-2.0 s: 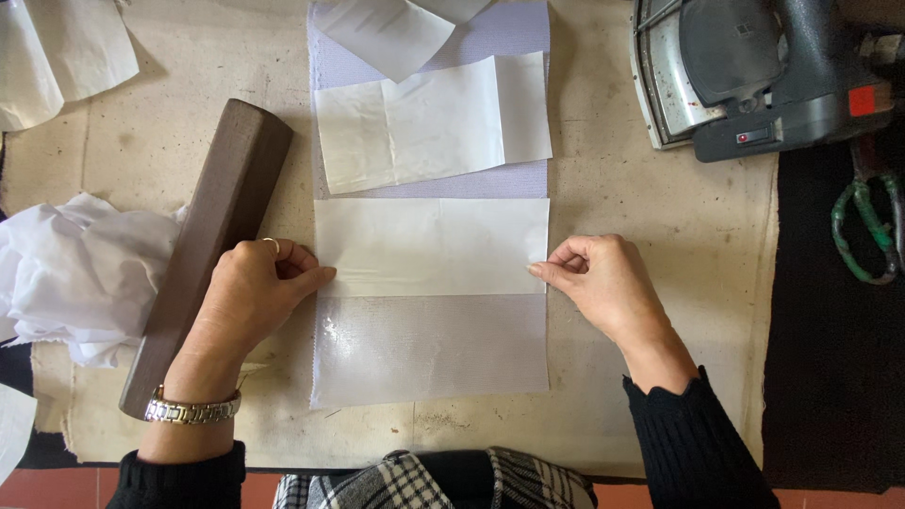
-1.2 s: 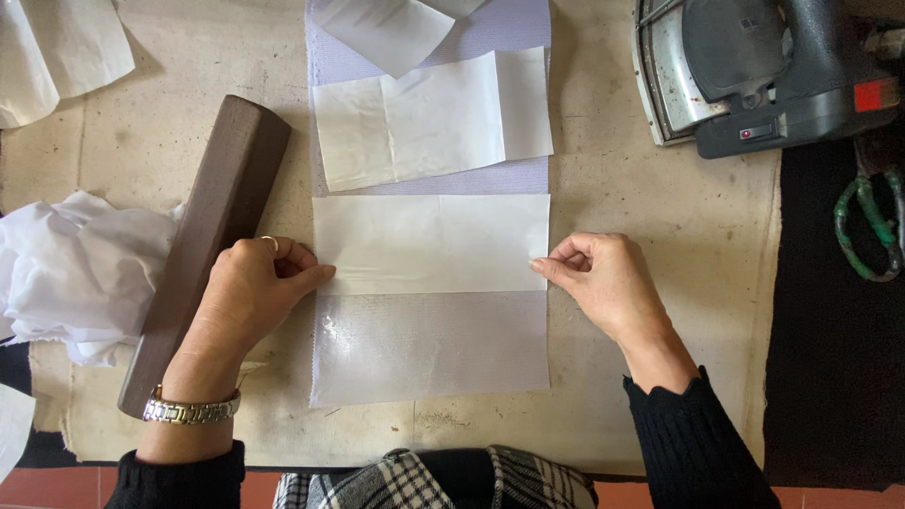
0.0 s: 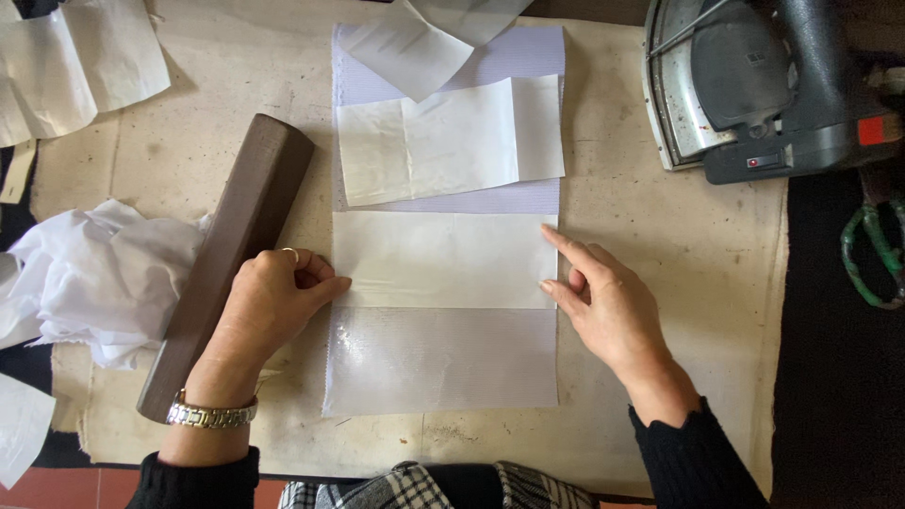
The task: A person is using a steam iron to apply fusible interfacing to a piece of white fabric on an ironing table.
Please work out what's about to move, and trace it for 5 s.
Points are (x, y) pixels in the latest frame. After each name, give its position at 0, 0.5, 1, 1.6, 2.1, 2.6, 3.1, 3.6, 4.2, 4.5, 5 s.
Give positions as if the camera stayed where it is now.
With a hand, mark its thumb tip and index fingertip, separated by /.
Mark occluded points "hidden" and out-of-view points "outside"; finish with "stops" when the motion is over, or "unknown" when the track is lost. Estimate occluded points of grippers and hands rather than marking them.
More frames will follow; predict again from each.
flat white interfacing strip: (445, 260) (438, 263) (436, 264) (440, 262) (443, 259) (438, 259) (439, 257) (440, 255) (427, 259) stops
creased white paper sheet: (451, 141) (451, 141) (451, 141) (451, 141) (451, 141) (451, 141) (451, 141) (451, 141) (451, 141) (446, 136) (437, 94)
left hand: (345, 289)/(329, 288) (345, 289)/(333, 285) (343, 286)/(332, 287) (346, 290)/(357, 245) (400, 293)/(392, 250) (434, 300)/(462, 250) (423, 309)/(473, 259) (427, 318)/(484, 266) (414, 307)/(488, 260) stops
right hand: (551, 286)/(549, 230) (552, 291)/(546, 234) (553, 289)/(548, 234) (552, 292)/(548, 235) (552, 290)/(547, 236) (551, 290)/(547, 236) (552, 290)/(549, 238) (570, 278)/(563, 239) (498, 217)/(471, 210) (476, 202)/(452, 195) (480, 219)/(465, 173)

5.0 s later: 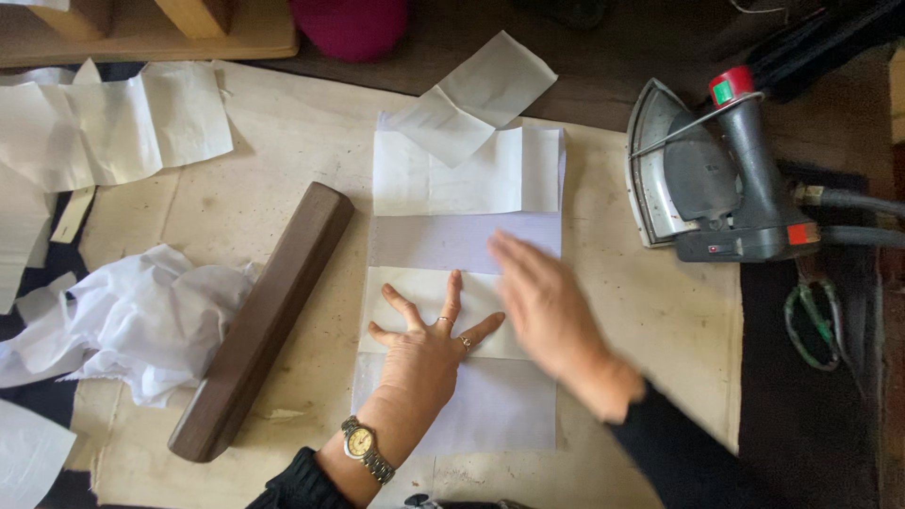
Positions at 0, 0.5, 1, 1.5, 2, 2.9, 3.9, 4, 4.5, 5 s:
steam iron with red knob: (714, 180) (714, 180) (715, 191) (629, 333) (605, 356) (520, 320) (428, 303) (429, 303) (444, 302) (479, 307)
flat white interfacing strip: (460, 314) (457, 315) (445, 319) (440, 320) (438, 317) (459, 357) stops
left hand: (433, 355)/(498, 314) (428, 356)/(500, 314) (435, 357)/(501, 317) (440, 354)/(500, 315) (440, 351)/(495, 309) (370, 328)/(382, 299) (358, 427)/(350, 418) (355, 428)/(346, 420) (341, 438)/(335, 434) (338, 431)/(331, 430)
right hand: (499, 281)/(488, 242) (766, 147)/(814, 109) (729, 120)/(727, 160) (652, 296)/(645, 328) (596, 345)/(608, 340) (492, 329)/(541, 344) (366, 341)/(441, 306) (365, 342)/(440, 306) (382, 328)/(450, 302) (422, 329)/(489, 312)

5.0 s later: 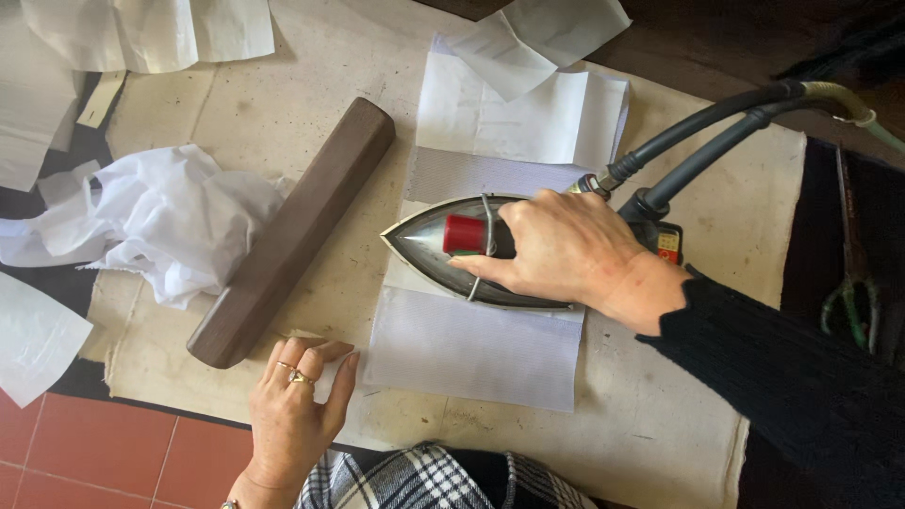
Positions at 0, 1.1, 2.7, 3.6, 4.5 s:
steam iron with red knob: (512, 252) hidden (711, 278) (710, 292) (683, 289)
glossy white backing sheet: (34, 334) (34, 334) hidden (491, 346) (490, 349)
left hand: (352, 355)/(345, 353) (380, 433)/(380, 445) unknown

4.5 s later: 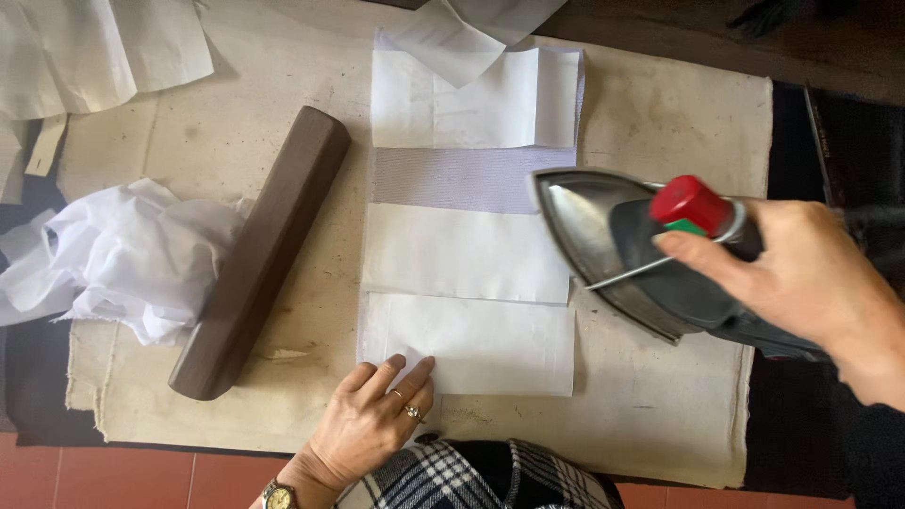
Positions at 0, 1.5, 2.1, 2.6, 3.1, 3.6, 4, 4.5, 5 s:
steam iron with red knob: (658, 257) (580, 259) (511, 272) (449, 263) (466, 259) (467, 259) (500, 292) (400, 257) (514, 268)
glossy white backing sheet: (470, 345) (459, 337) (434, 348) stops
left hand: (418, 394)/(426, 387) (404, 384)/(421, 368) (406, 384)/(412, 369) (385, 386)/(385, 369) (386, 387)/(382, 373) (374, 397)/(382, 388) (368, 388)/(378, 386) (363, 414)/(376, 407) (334, 393)/(315, 396)
right hand: (670, 244)/(697, 254) (564, 261)/(604, 238) (465, 300)/(534, 269) (389, 293)/(465, 273) (415, 273)/(485, 276) (410, 258)/(450, 228) (458, 350)/(518, 299) (303, 260)/(408, 280) (454, 267)/(494, 238)

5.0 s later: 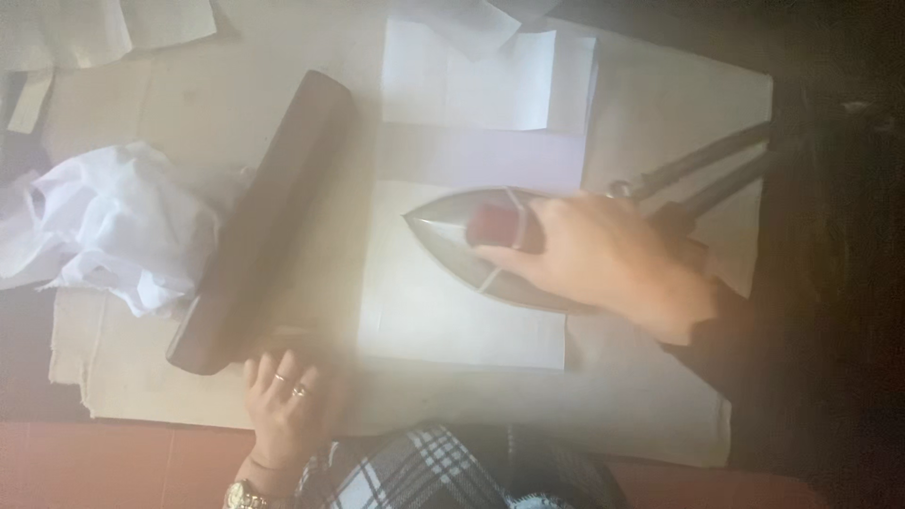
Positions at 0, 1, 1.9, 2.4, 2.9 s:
steam iron with red knob: (530, 250) (466, 220) (688, 270) (498, 280) (426, 242)
left hand: (336, 373)/(317, 375) (338, 348)/(315, 369) (342, 356)/(318, 375) (339, 350)/(317, 369) (341, 348)/(324, 365)
right hand: (473, 247)/(508, 220) (399, 214)/(483, 226) (702, 276)/(720, 254) (448, 321)/(521, 289) (360, 259)/(443, 249)

